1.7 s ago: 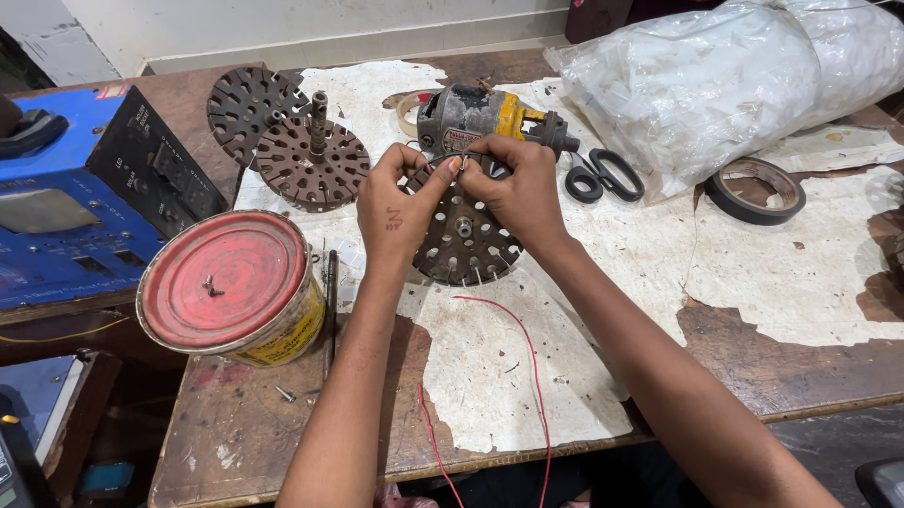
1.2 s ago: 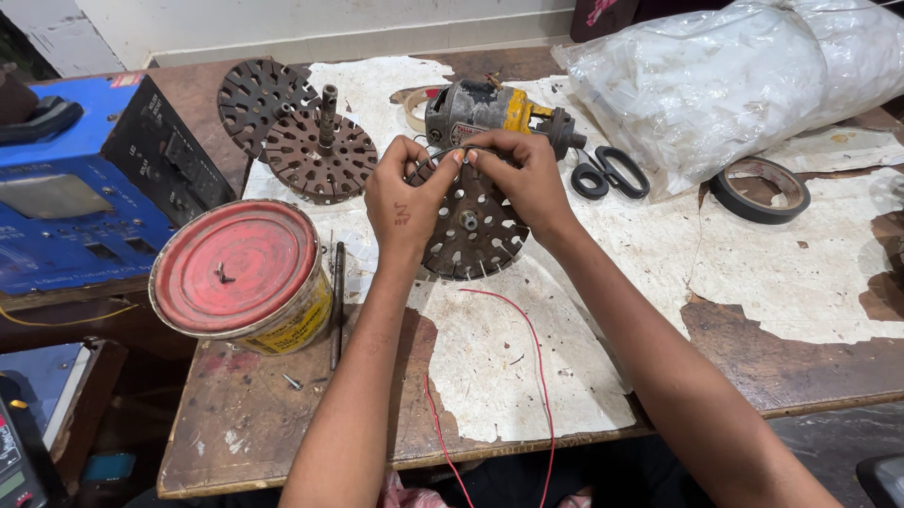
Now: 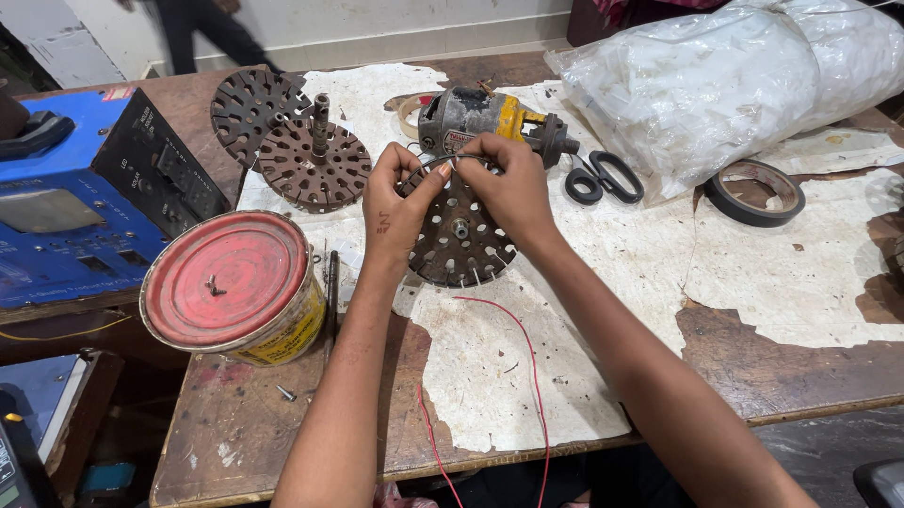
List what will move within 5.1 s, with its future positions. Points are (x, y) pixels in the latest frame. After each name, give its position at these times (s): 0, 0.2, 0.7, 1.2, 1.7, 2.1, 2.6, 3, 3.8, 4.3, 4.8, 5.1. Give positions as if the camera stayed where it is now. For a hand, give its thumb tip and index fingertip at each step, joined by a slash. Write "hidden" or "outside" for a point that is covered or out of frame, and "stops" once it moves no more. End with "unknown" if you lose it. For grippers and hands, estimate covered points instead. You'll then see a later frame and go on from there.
small white insulation paper piece: (452, 162) (454, 162) hidden hidden hidden (462, 159) (461, 162) (458, 163) (451, 163) (459, 166) (474, 178) (475, 171)
left hand: (445, 168)/(418, 182) (443, 166)/(415, 184) (446, 165)/(418, 184) (452, 163)/(426, 177) (447, 166)/(423, 178) (453, 162)/(423, 183) (452, 163)/(418, 183) (449, 170)/(419, 178) (442, 164)/(421, 175) (448, 163)/(427, 175) (466, 171)/(440, 184) (482, 190)/(440, 180)
right hand: (463, 163)/(463, 164) (465, 166)/(460, 162) (458, 163)/(467, 153) (462, 158)/(468, 159) (460, 155)/(463, 149) (471, 160)/(458, 150) (465, 161)/(448, 157) (459, 163)/(453, 158) (457, 168)/(453, 155) (469, 162)/(452, 152) (485, 156)/(470, 169) (484, 155)/(469, 163)

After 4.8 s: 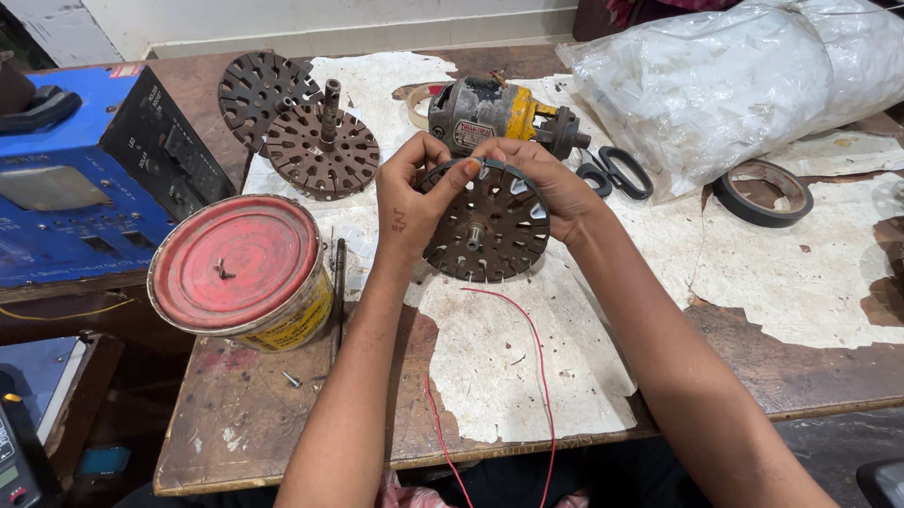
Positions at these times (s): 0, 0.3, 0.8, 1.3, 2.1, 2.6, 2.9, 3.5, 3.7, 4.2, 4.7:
rusty slotted stator disc with shaft: (482, 223) (481, 220) (479, 216) (468, 215) (455, 217) (476, 214) (479, 217) (474, 218) (478, 218) stops
small white insulation paper piece: (482, 169) (483, 163) (495, 159) (505, 156) (460, 156) (472, 154) (474, 155) (473, 155) (473, 155) (478, 151) hidden
left hand: (474, 162)/(449, 174) (489, 182)/(449, 170) (487, 171)/(448, 159) (466, 165)/(430, 165) (450, 160)/(443, 158) (458, 154)/(448, 173) (466, 157)/(452, 177) (464, 159)/(449, 168) (468, 161)/(451, 169) (477, 160)/(451, 178) (475, 150)/(450, 181)
right hand: (494, 149)/(479, 161) (493, 148)/(479, 155) (495, 144)/(480, 152) (503, 154)/(500, 160) (491, 143)/(487, 147) (479, 150)/(476, 146) (479, 151)/(480, 149) (474, 150)/(474, 145) (494, 136)/(474, 150) (510, 139)/(485, 147) (493, 152)/(477, 141)

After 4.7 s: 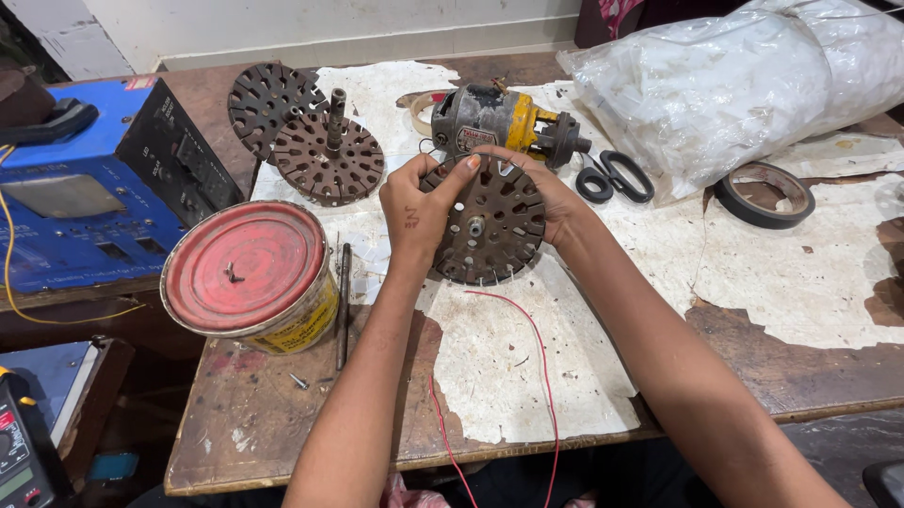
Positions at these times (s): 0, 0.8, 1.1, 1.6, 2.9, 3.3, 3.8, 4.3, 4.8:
rusty slotted stator disc with shaft: (480, 222) (474, 224) (477, 228) (449, 207) (480, 221) stops
left hand: (473, 160)/(450, 190) (462, 162)/(451, 185) (468, 170)/(450, 189) (415, 159)/(412, 187) (471, 165)/(463, 175) (468, 167)/(458, 179) (463, 161)/(452, 178) (462, 164)/(450, 178) (467, 167)/(461, 181)
right hand: (492, 161)/(477, 151) (482, 165)/(466, 160) (502, 146)/(492, 149) (517, 194)/(511, 183) (487, 162)/(478, 151) (485, 168)/(474, 155) (478, 165)/(471, 149) (475, 164)/(469, 155) (495, 147)/(474, 154)

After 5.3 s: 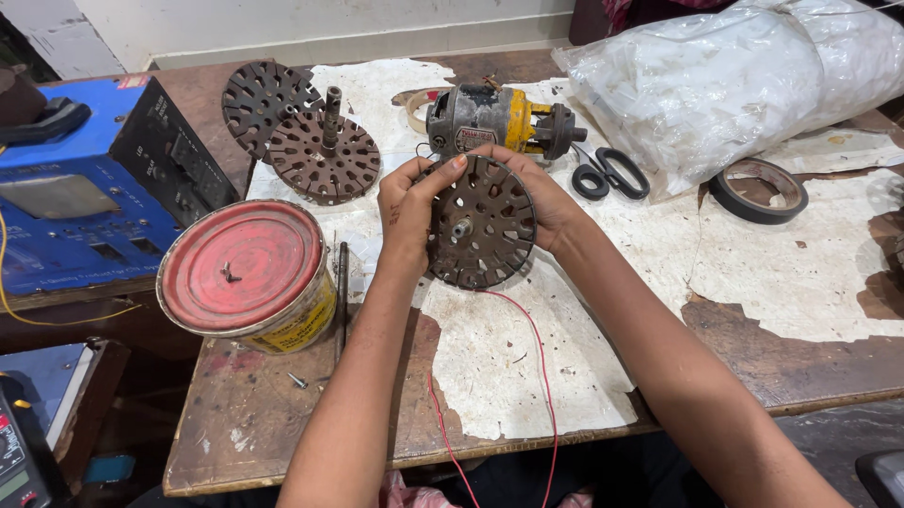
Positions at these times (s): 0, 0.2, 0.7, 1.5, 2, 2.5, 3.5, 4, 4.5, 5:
rusty slotted stator disc with shaft: (473, 223) (475, 226) (471, 226) (463, 217) (413, 182) (362, 181) (379, 160) (476, 189) (529, 199) (534, 227)
left hand: (458, 161)/(454, 180) (461, 166)/(459, 180) (454, 165)/(454, 182) (434, 158)/(430, 179) (345, 139)/(377, 142) (301, 160)/(336, 146) (313, 165)/(351, 144) (438, 156)/(434, 182) (512, 214)/(495, 180) (505, 185)/(508, 178)
right hand: (483, 162)/(472, 158) (483, 164)/(472, 162) (476, 166)/(462, 163) (508, 153)/(504, 161) (499, 160)/(497, 171) (496, 196)/(497, 193) (451, 191)/(440, 190) (538, 127)/(491, 144) (578, 128)/(552, 173) (573, 126)/(568, 157)

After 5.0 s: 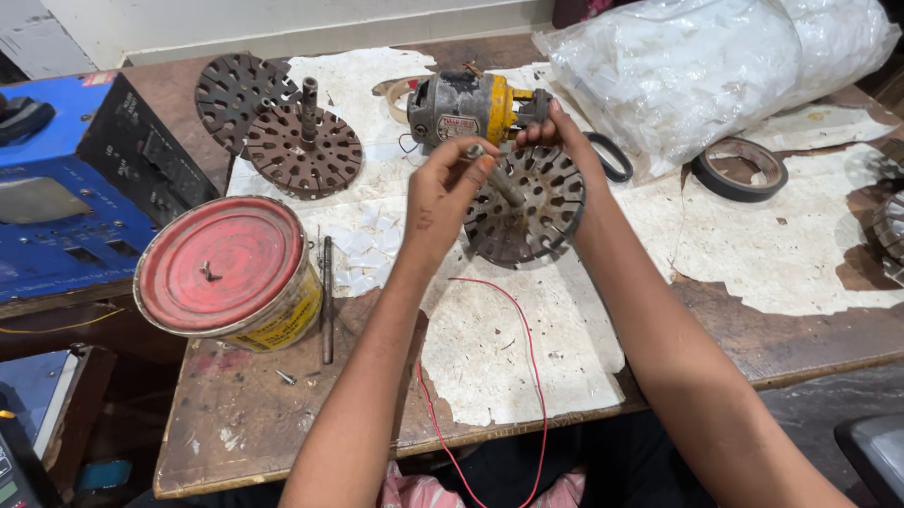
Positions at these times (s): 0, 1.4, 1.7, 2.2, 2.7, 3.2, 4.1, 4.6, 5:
rusty slotted stator disc with shaft: (523, 205) (522, 226) (521, 227) (523, 232) (523, 232) (523, 232) (519, 234) (549, 244) (634, 191)
stator disc with white slot insulation: (891, 227) (828, 163) (785, 91) (535, 144) (499, 143) (516, 146) (504, 149) (513, 162) (452, 173)
left hand: (491, 162)/(494, 154) (504, 209)/(497, 167) (531, 228)/(522, 173) (474, 150)/(467, 119) (506, 186)/(459, 124) (504, 166)/(452, 109) (467, 141)/(470, 146) (477, 148)/(460, 142) (413, 144)/(408, 135)
right hand: (559, 99)/(555, 132) (796, 70)/(807, 94) (813, 10)/(794, 56) (578, 77)/(587, 130) (518, 52)/(540, 110) (564, 90)/(571, 69) (520, 174)/(519, 190) (553, 178)/(552, 194) (655, 128)/(652, 149)

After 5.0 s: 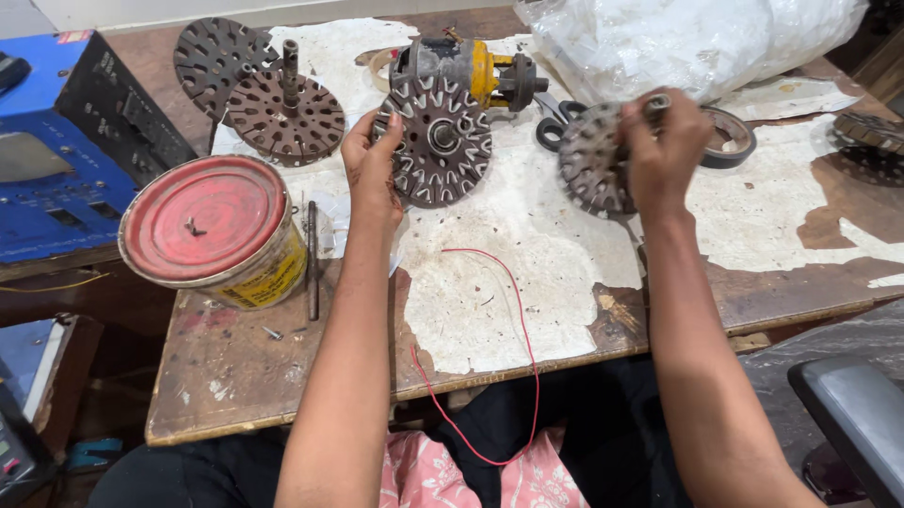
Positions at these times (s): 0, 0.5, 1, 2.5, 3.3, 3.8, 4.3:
rusty slotted stator disc with shaft: (610, 159) (701, 171) stops
stator disc with white slot insulation: (434, 140) (478, 177) (470, 181) (468, 166) (461, 160) (458, 161) (467, 160)
left hand: (397, 115)/(392, 107) (449, 136)/(442, 134) (436, 134)/(421, 151) (425, 108)/(446, 118) (428, 111)/(436, 108) (436, 108)/(442, 103) (440, 120)/(441, 112)
right hand: (633, 100)/(631, 121) (727, 82)/(753, 80) (511, 130)/(501, 110) (503, 108)/(483, 109) (470, 123)/(468, 108) (460, 143)/(464, 115) (463, 110)/(463, 74)

